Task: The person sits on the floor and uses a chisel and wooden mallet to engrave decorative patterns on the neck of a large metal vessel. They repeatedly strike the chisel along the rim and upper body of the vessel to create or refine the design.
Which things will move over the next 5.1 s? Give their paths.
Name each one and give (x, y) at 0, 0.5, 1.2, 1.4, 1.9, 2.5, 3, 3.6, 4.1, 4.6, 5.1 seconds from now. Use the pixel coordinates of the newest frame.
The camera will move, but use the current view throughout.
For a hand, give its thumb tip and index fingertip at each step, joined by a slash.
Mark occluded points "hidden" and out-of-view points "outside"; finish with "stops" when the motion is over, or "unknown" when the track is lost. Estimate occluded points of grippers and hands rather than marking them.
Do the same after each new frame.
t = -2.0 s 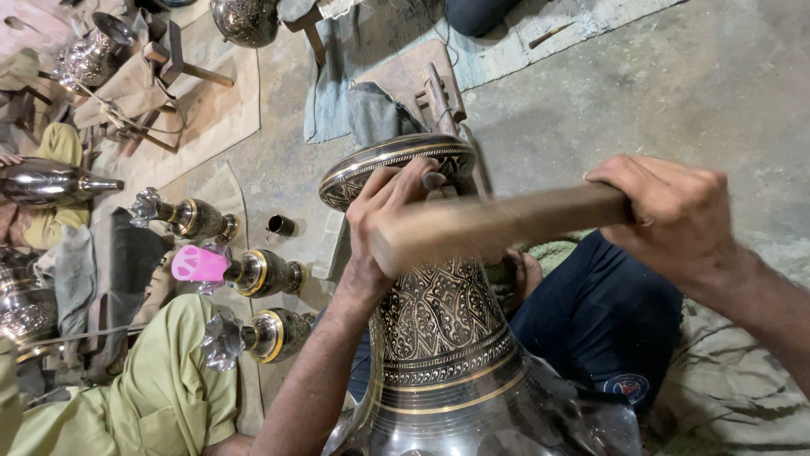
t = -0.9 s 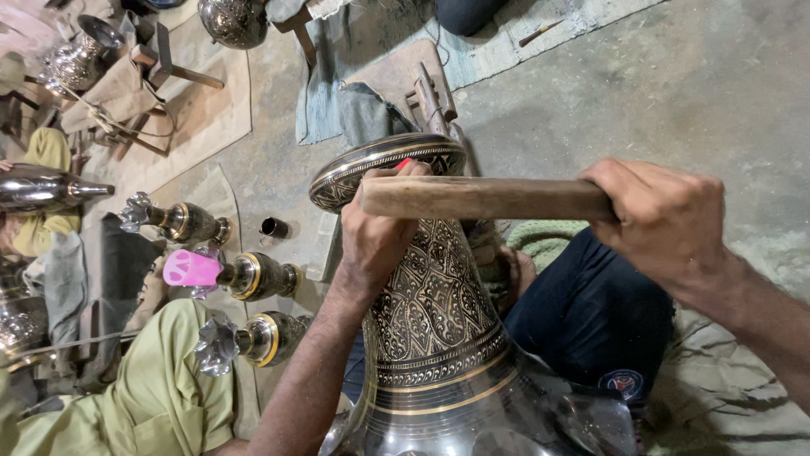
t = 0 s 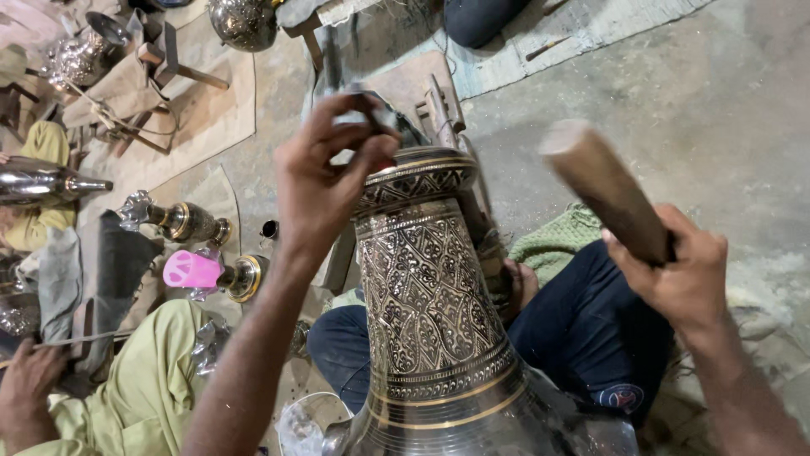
wooden mallet stick: (610, 196) (627, 214) (615, 170) (634, 157) (570, 178) (601, 175) (545, 183) (542, 183) (546, 193) (550, 192) (520, 201)
small metal chisel: (370, 114) (469, 143) (476, 145) (476, 147) (474, 155) (473, 157) (466, 161) (471, 169) (473, 176) (475, 183) (473, 191)
left hand: (379, 142)/(365, 102) (461, 157)/(477, 119) (464, 156)/(482, 124) (461, 150)/(479, 124) (465, 163)/(487, 132) (457, 165)/(479, 137) (439, 171)/(469, 144) (433, 175)/(463, 152) (430, 178)/(465, 153) (427, 181)/(467, 162) (433, 194)/(464, 172)
right hand: (613, 239)/(629, 221) (585, 282)/(598, 270) (583, 250)/(587, 238) (574, 251)/(580, 237) (574, 248)/(579, 233) (565, 235)/(577, 232) (566, 238)/(571, 216) (564, 232)/(567, 217) (550, 233)/(553, 216) (555, 220)/(561, 217) (551, 217)/(550, 216)

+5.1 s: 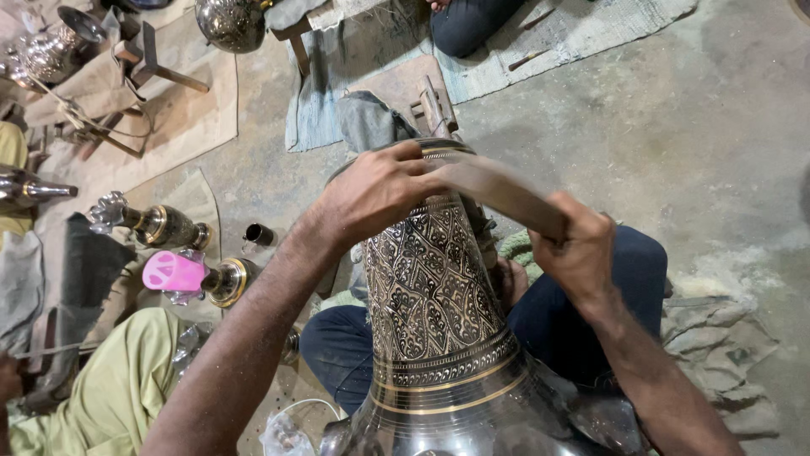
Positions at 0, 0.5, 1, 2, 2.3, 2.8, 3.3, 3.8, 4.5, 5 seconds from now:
wooden mallet stick: (509, 196) (536, 206) (525, 225) (675, 168) (630, 112) (575, 98) (532, 121) (589, 119) (574, 116) (554, 142)
small metal chisel: (471, 183) (469, 190) (463, 195) (423, 134) (428, 133) (419, 131) (413, 138) (423, 141) (426, 148) (432, 155)
left hand: (432, 187)/(463, 166) (432, 193)/(462, 174) (426, 193)/(461, 181) (420, 151)/(423, 108) (419, 148)/(426, 106) (414, 150)/(416, 105) (407, 153)/(405, 114) (416, 160)/(415, 119) (413, 163)/(412, 123) (408, 159)/(420, 131)
right hand: (538, 210)/(536, 209) (541, 223)/(557, 200) (540, 212)/(541, 215) (623, 260)/(633, 251) (613, 219)/(633, 201) (551, 184)/(570, 167) (566, 181)/(583, 165) (536, 182)/(556, 175) (562, 169)/(591, 166) (575, 180)/(596, 155)

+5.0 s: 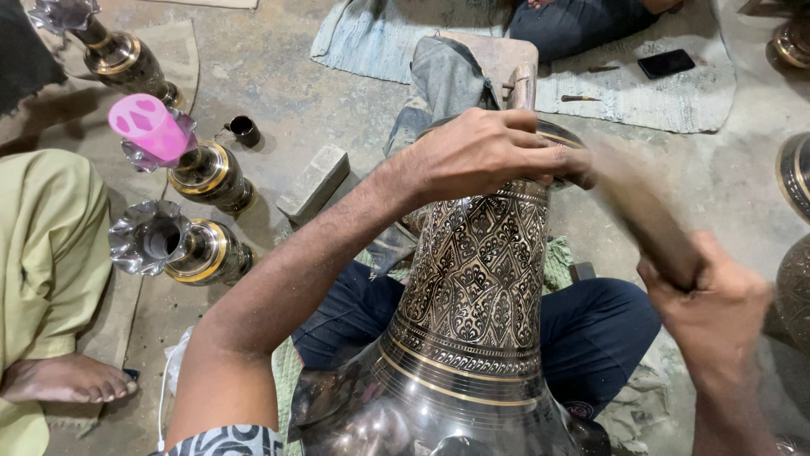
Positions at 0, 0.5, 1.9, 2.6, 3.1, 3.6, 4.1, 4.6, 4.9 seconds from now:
wooden mallet stick: (645, 218) (687, 252) (702, 160) (522, 129) (528, 158) (486, 153) (471, 162) (461, 175) (443, 183)
small metal chisel: (578, 177) (575, 183) (460, 115) (453, 134) hidden hidden hidden hidden (427, 158)
left hand: (543, 166)/(589, 151) (538, 171)/(585, 158) (456, 137)/(454, 96) (449, 141)/(454, 120) (441, 144)/(450, 136) (439, 154)/(448, 148) (435, 158)/(447, 137) (444, 172)/(444, 142) (447, 160)/(449, 154)
right hand: (649, 258)/(674, 247) (650, 250)/(672, 242) (696, 265)/(723, 280) (594, 178)/(594, 119) (609, 205)/(622, 180) (574, 195)/(586, 144) (571, 186)/(604, 164) (590, 204)/(610, 189) (556, 179)/(570, 168)

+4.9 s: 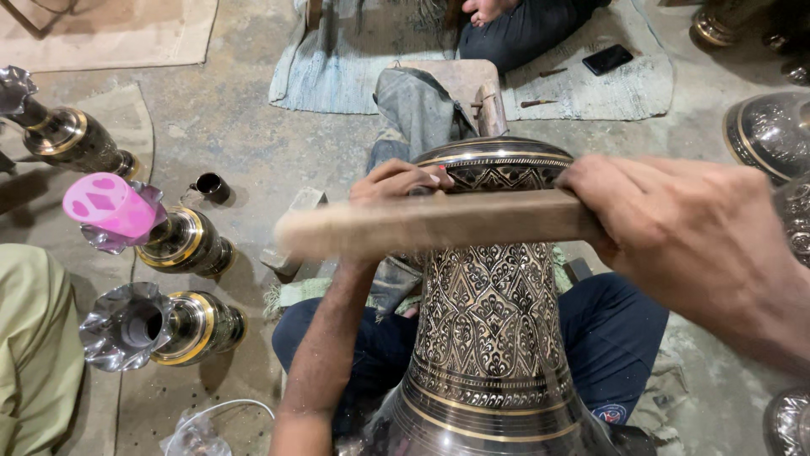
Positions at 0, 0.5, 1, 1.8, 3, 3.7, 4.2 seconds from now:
wooden mallet stick: (456, 222) (482, 213) (445, 258) (490, 214) (579, 147) (558, 188) (562, 183)
small metal chisel: (421, 191) (419, 197) (416, 204) hidden (469, 167) hidden hidden
left hand: (443, 190)/(444, 184) (442, 203)/(438, 185) (442, 207)/(437, 191) (420, 192)/(409, 178) (466, 179)/(472, 153) (447, 178)/(451, 180) (443, 181)/(448, 181)
right hand: (574, 201)/(585, 188) (605, 216)/(627, 204) (573, 230)/(584, 204) (606, 216)/(618, 202) (627, 232)/(642, 177) (640, 231)/(645, 198) (639, 213)/(641, 175)

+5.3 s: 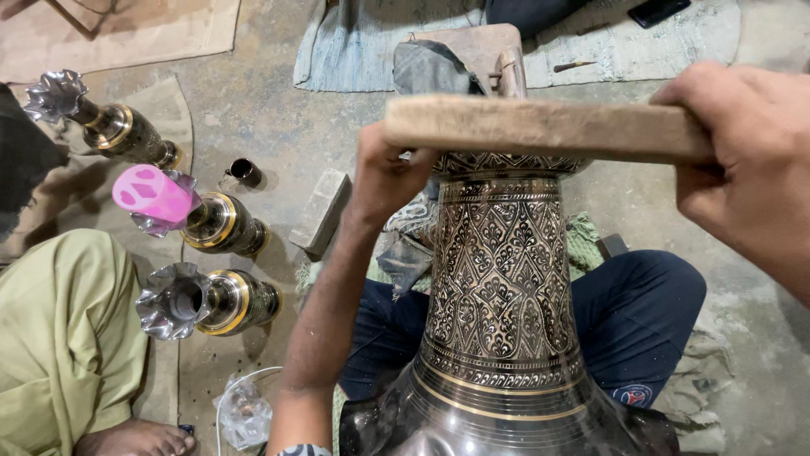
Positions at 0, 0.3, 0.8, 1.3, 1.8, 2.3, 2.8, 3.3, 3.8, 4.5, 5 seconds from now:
wooden mallet stick: (563, 129) (581, 103) (491, 103) (451, 115) (485, 117) (479, 136) (467, 133) (501, 129) (503, 72) (501, 134) (454, 175)
small metal chisel: hidden (434, 128) hidden hidden hidden hidden hidden hidden (451, 131) (439, 160) hidden
left hand: (446, 130)/(457, 114) (455, 136)/(431, 106) (463, 141)/(434, 120) (463, 148)/(437, 115) (457, 151)/(422, 114) (444, 162)/(433, 136) (447, 152)/(437, 132) (451, 148)/(440, 129) (470, 144)/(459, 112) (454, 156)/(451, 142) (453, 164)/(447, 154)
right hand: (687, 154)/(671, 112) (664, 163)/(658, 75) (623, 128)/(533, 54) (571, 125)/(513, 65) (585, 120)/(517, 64) (582, 143)/(524, 96) (586, 138)/(533, 98) (632, 125)/(570, 90) (614, 165)/(606, 86) (599, 193)/(619, 123) (619, 196)/(635, 167)

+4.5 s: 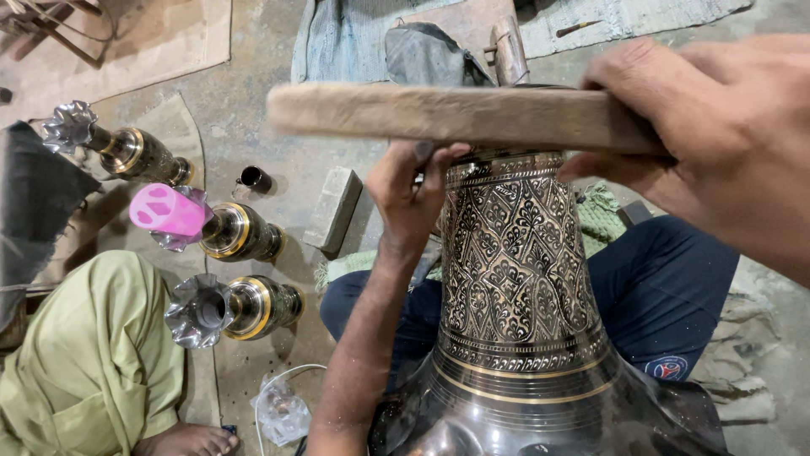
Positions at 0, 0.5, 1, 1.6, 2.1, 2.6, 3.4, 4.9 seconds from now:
wooden mallet stick: (475, 118) (430, 169) (451, 167) (454, 173) (450, 182) (760, 55) (733, 96) (626, 93)
small metal chisel: (424, 151) hidden hidden (415, 149) (419, 150) (498, 81) (536, 107) (523, 109)
left hand: (440, 144)/(433, 131) (439, 154)/(432, 144) (449, 159)/(442, 141) (433, 156)/(431, 149) (435, 150)/(438, 150) (499, 115)/(503, 62) (507, 122)/(535, 78) (527, 108)/(540, 95)
right hand: (587, 167)/(599, 89) (609, 168)/(620, 135) (608, 169)/(626, 140) (611, 150)/(621, 118) (593, 134)/(594, 102) (687, 156)/(714, 151) (704, 192)/(706, 191) (682, 167)/(704, 141)

